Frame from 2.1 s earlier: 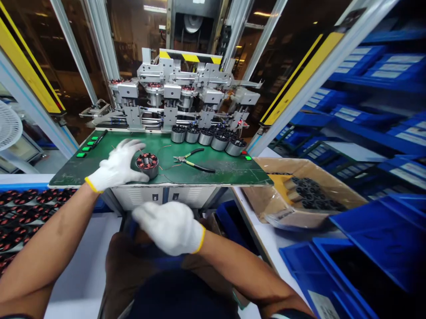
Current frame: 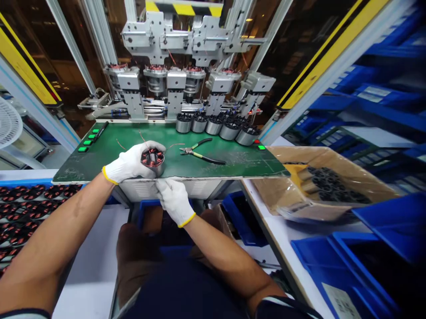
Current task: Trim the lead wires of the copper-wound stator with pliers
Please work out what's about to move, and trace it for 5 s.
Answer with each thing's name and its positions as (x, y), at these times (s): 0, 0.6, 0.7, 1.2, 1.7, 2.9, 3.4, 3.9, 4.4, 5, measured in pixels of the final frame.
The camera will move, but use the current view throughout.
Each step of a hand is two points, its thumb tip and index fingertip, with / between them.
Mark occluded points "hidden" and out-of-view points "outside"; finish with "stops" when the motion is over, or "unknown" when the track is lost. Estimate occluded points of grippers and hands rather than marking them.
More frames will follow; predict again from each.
left hand: (154, 175)/(162, 151) (163, 170)/(155, 147) (160, 170)/(153, 149) (160, 169)/(156, 148) unknown
right hand: (156, 183)/(154, 195) (173, 153)/(168, 148) (163, 153)/(167, 153) (165, 149)/(164, 147) (147, 170)/(136, 166) (163, 138)/(154, 140) (160, 174)/(159, 178) (172, 163)/(166, 154) (171, 158)/(171, 160) (163, 179)/(163, 178)

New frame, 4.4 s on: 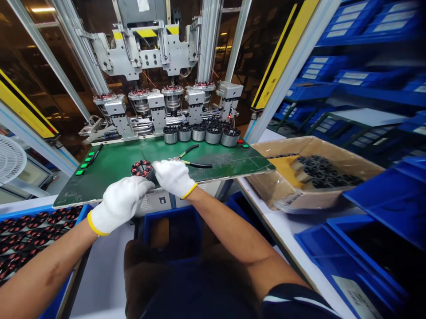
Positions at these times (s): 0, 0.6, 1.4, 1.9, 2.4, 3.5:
left hand: (141, 192)/(150, 188) (153, 160)/(156, 159) (148, 174)/(146, 173) (150, 178)/(147, 172) (148, 184)/(148, 157) (149, 184)/(149, 162)
right hand: (159, 170)/(160, 171) (153, 191)/(155, 189) (159, 183)/(160, 183) (160, 176)/(162, 177) (135, 218)/(122, 201) unknown

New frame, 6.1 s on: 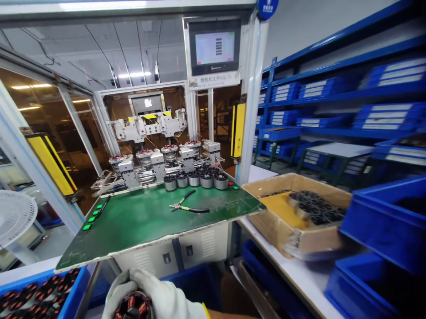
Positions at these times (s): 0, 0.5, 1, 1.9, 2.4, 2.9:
copper-wound stator: (133, 309) (146, 314) (157, 318) outside outside outside
green-and-black cutting pliers: (186, 205) (186, 205) (186, 205) (186, 282) (181, 303) (184, 280)
right hand: (170, 280)/(167, 250) (153, 318)/(144, 291) (179, 288)/(167, 251) (207, 285)/(184, 272) (202, 307)/(175, 294) (209, 288)/(181, 274)

